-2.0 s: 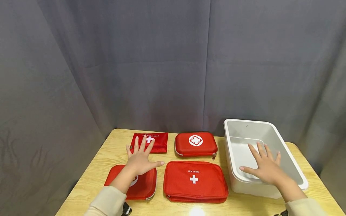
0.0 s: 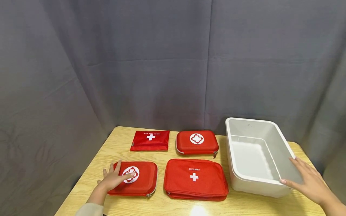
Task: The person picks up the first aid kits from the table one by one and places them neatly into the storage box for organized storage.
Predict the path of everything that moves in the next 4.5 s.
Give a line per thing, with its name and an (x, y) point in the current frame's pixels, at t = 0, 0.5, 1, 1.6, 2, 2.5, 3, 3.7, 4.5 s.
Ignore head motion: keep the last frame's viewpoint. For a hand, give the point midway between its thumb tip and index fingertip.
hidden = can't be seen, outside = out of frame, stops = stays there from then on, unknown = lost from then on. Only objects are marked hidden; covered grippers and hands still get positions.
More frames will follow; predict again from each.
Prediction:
red hard-shell first aid case: (132, 178) (132, 178) (132, 178) (132, 178) (133, 178) (132, 177) (132, 172) (141, 160) (159, 152)
left hand: (130, 164) (128, 166) (123, 170) (124, 174) (121, 176) (119, 172) (117, 168) (126, 156) (141, 147)

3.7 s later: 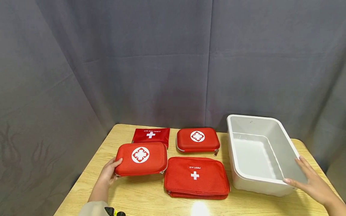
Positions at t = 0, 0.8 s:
red hard-shell first aid case: (141, 158) (159, 150)
left hand: (125, 154) (141, 145)

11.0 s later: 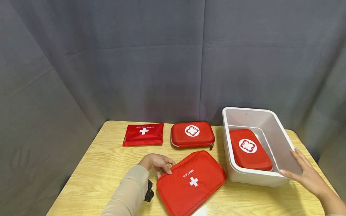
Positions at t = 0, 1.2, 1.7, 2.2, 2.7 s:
large red fabric first aid bag: (192, 182) (194, 151) (202, 141) (212, 134) hidden
left hand: (174, 169) (175, 151) (183, 145) (191, 141) unknown

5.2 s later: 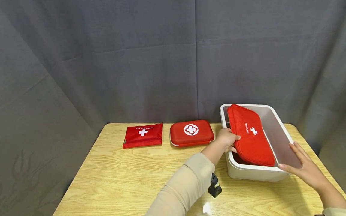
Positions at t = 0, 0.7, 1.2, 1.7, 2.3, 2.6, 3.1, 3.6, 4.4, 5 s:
large red fabric first aid bag: (251, 134) (256, 139) (256, 140) (255, 141) stops
left hand: (236, 135) (241, 140) (240, 144) unknown

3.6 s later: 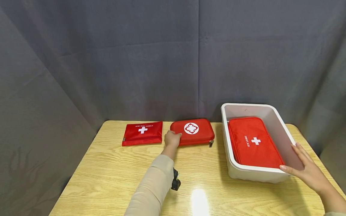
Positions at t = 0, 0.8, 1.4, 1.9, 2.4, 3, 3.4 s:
red hard-shell first aid case: (192, 131) (192, 132) (192, 131) (191, 132) (190, 133) (189, 128) (188, 125)
left hand: (179, 132) (175, 135) (176, 136) (175, 136) (175, 136) (172, 132) (171, 129)

